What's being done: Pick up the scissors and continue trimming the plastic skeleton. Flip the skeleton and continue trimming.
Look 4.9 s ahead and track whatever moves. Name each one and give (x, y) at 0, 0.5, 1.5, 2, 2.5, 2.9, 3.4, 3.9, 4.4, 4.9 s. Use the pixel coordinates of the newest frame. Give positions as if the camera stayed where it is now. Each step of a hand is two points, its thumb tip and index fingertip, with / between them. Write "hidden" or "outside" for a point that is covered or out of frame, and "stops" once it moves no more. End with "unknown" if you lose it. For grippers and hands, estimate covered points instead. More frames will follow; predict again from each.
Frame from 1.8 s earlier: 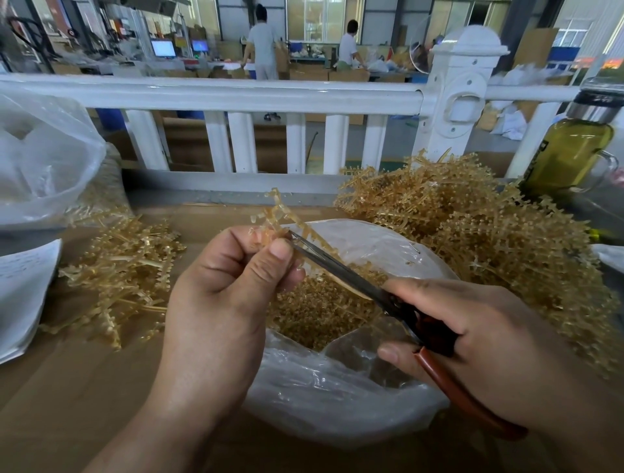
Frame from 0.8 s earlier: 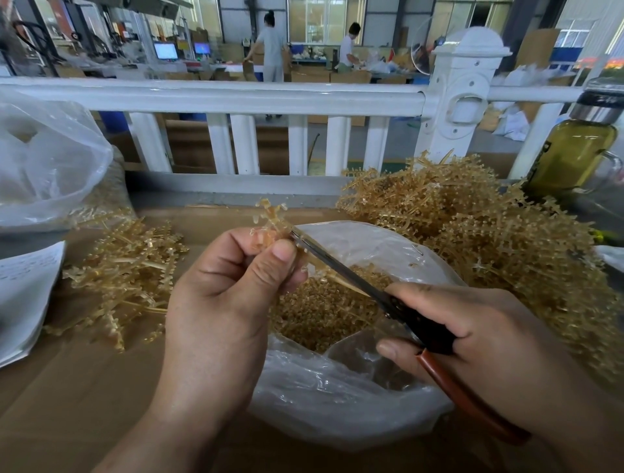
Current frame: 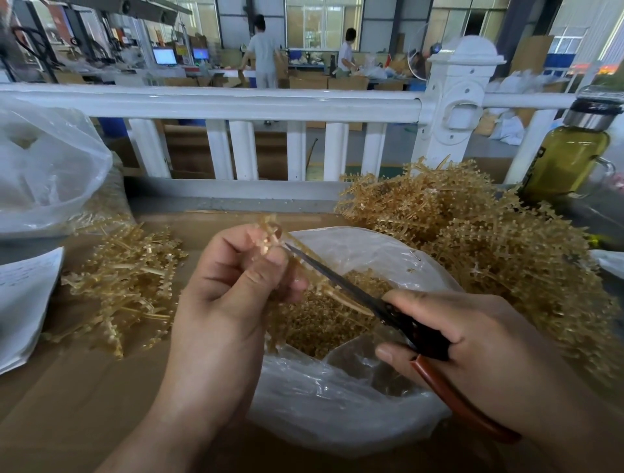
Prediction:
red-handled scissors: (392, 316) (393, 308) (376, 319) (379, 318) (377, 315) (377, 315) (397, 308) (439, 276) (461, 270) (450, 269)
amber plastic skeleton sprig: (297, 258) (307, 268) (296, 290) (307, 293) (317, 299) (318, 302) (319, 292) (362, 288) (383, 296) (351, 275)
left hand: (283, 253)/(282, 256) (287, 261)/(284, 255) (277, 251)/(279, 260) (286, 261)/(296, 273) (302, 265)/(314, 279) (303, 265)/(315, 281) (289, 258)/(303, 273) (332, 270)/(331, 260) (388, 325)/(385, 307) (358, 301)/(338, 266)
right hand: (381, 352)/(383, 319) (375, 347)/(373, 300) (353, 373)/(355, 297) (354, 361)/(358, 302) (353, 356)/(355, 315) (355, 355)/(358, 316) (365, 334)/(356, 293) (389, 298)/(396, 254) (413, 279)/(427, 245) (421, 268)/(417, 241)

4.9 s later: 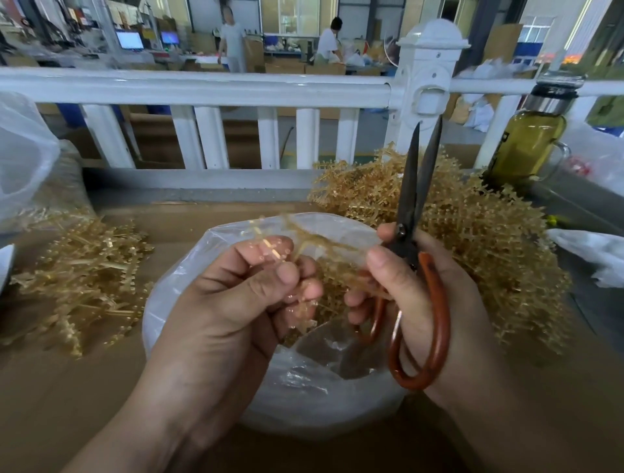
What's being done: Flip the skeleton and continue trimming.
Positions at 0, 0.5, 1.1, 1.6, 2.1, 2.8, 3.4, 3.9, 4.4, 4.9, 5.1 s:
red-handled scissors: (405, 249) (351, 279) (329, 301) (334, 308) (334, 306) (341, 303) (341, 302) (344, 305) (348, 304) stops
amber plastic skeleton sprig: (307, 258) (206, 220) (184, 209) (205, 221) (202, 228) (207, 223) stops
left hand: (312, 284)/(294, 250) (225, 236)/(213, 226) (208, 227)/(197, 219) (232, 241)/(225, 231) (229, 242)/(220, 243) (234, 243)/(223, 248) (231, 242)/(218, 252) (234, 244)/(224, 253) stops
right hand: (374, 249)/(376, 223) (322, 320)/(323, 268) (306, 368)/(307, 288) (302, 364)/(314, 297) (305, 358)/(318, 294) (315, 349)/(325, 291) (312, 337)/(325, 306) (317, 345)/(327, 305) (321, 339)/(333, 300) (322, 339)/(338, 311) (324, 340)/(341, 314)

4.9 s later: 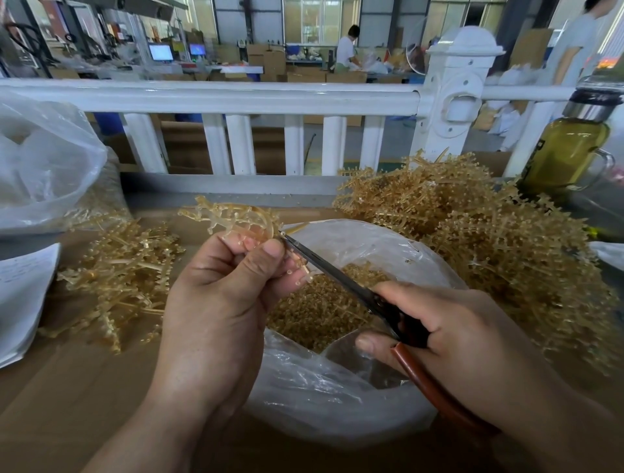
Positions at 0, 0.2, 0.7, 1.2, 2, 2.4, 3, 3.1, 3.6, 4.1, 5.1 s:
amber plastic skeleton sprig: (253, 222) (254, 222) (261, 220) (271, 223) (275, 225) (274, 227) (272, 225) (270, 225) (271, 227) (271, 228) (293, 250)
left hand: (275, 247)/(263, 254) (277, 249)/(265, 255) (280, 247)/(270, 254) (288, 246)/(279, 256) (283, 252)/(284, 260) (284, 252)/(290, 265) (291, 244)/(290, 262) (286, 247)/(290, 259) (274, 235)/(283, 253) (275, 235)/(282, 252) (290, 248)/(291, 248)
right hand: (360, 343)/(373, 316) (363, 344)/(377, 320) (362, 349)/(376, 318) (364, 343)/(370, 313) (368, 347)/(372, 308) (365, 349)/(366, 310) (362, 340)/(370, 312) (364, 339)/(372, 316) (364, 343)/(378, 321) (371, 350)/(376, 301) (371, 340)/(371, 283)

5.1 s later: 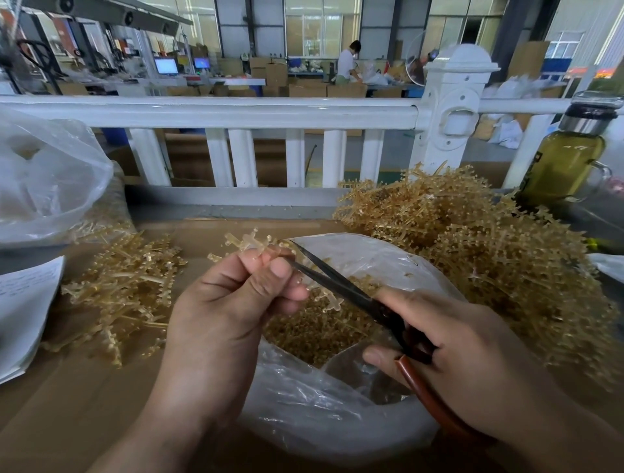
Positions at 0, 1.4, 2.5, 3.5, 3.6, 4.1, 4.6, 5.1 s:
amber plastic skeleton sprig: (291, 268) (291, 266) (313, 279) (314, 279) (314, 278) (310, 279) (311, 286) (315, 293)
left hand: (287, 267)/(289, 265) (286, 265)/(282, 270) (304, 272)/(298, 272) (307, 275)/(298, 278) (304, 272)/(295, 271) (287, 264)/(288, 267) (286, 270)/(288, 268) (290, 269)/(288, 270)
right hand: (367, 357)/(368, 299) (379, 358)/(375, 294) (371, 358)/(369, 311) (375, 351)/(380, 328) (374, 352)/(387, 334) (365, 355)/(368, 321) (367, 354)/(371, 317) (366, 358)/(373, 309)

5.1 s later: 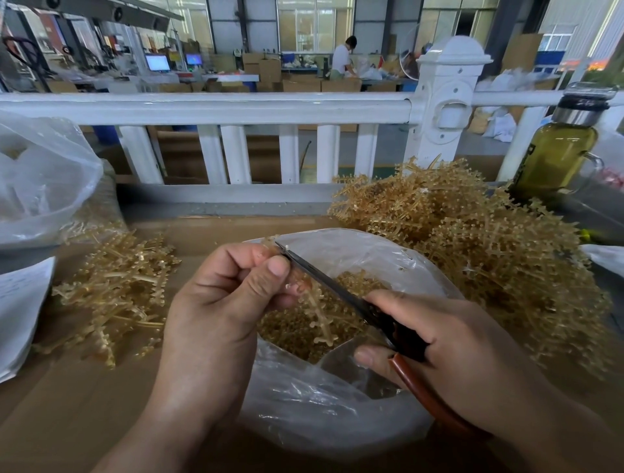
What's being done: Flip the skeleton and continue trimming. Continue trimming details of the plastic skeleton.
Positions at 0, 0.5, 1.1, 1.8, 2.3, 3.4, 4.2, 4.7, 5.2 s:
red-handled scissors: (378, 316) (377, 316) (379, 315) (376, 320) (378, 318) (411, 294) (437, 270) (403, 297) (415, 290)
amber plastic skeleton sprig: (307, 291) (307, 293) (311, 297) (307, 298) (316, 298) (298, 294) (369, 307) (352, 310) (354, 309)
left hand: (280, 267)/(279, 268) (283, 269)/(282, 270) (292, 267)/(287, 271) (280, 267)/(284, 274) (306, 275)/(297, 277) (284, 271)/(287, 278) (315, 282)/(348, 262) (355, 310)/(335, 297) (349, 301)/(342, 314)
right hand: (359, 355)/(366, 305) (357, 351)/(361, 318) (357, 347)/(364, 324) (355, 358)/(363, 314) (357, 353)/(366, 315) (387, 322)/(374, 283) (386, 293)/(401, 250) (360, 322)/(367, 272) (368, 316)/(377, 269)

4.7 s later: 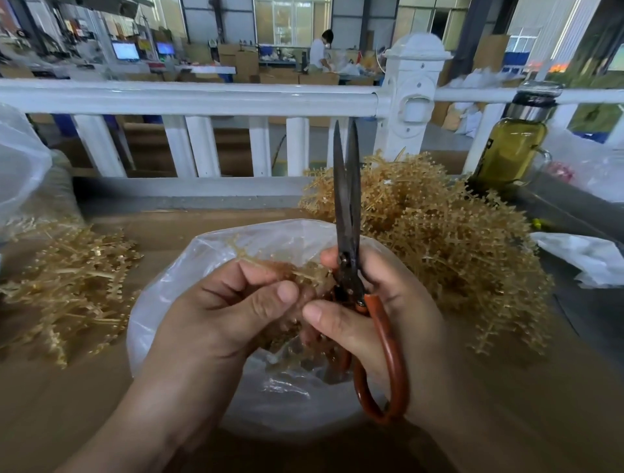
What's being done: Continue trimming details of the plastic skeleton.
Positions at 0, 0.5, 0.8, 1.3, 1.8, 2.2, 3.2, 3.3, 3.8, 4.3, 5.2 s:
red-handled scissors: (351, 283) (362, 277) (366, 272) (337, 299) (340, 303) (344, 300) (343, 307) stops
amber plastic skeleton sprig: (302, 297) (304, 296) (270, 279) (236, 264) (230, 262) (231, 268) (237, 281) stops
left hand: (302, 297)/(288, 287) (296, 288)/(293, 302) (255, 271)/(251, 282) (228, 256)/(218, 258) (223, 260)/(213, 260) (225, 258)/(223, 265) (237, 264)/(239, 271) stops
right hand: (308, 309)/(318, 260) (318, 304)/(327, 257) (335, 297)/(331, 253) (314, 355)/(310, 291) (315, 359)/(318, 300) (321, 351)/(321, 288) (319, 349)/(324, 306) stops

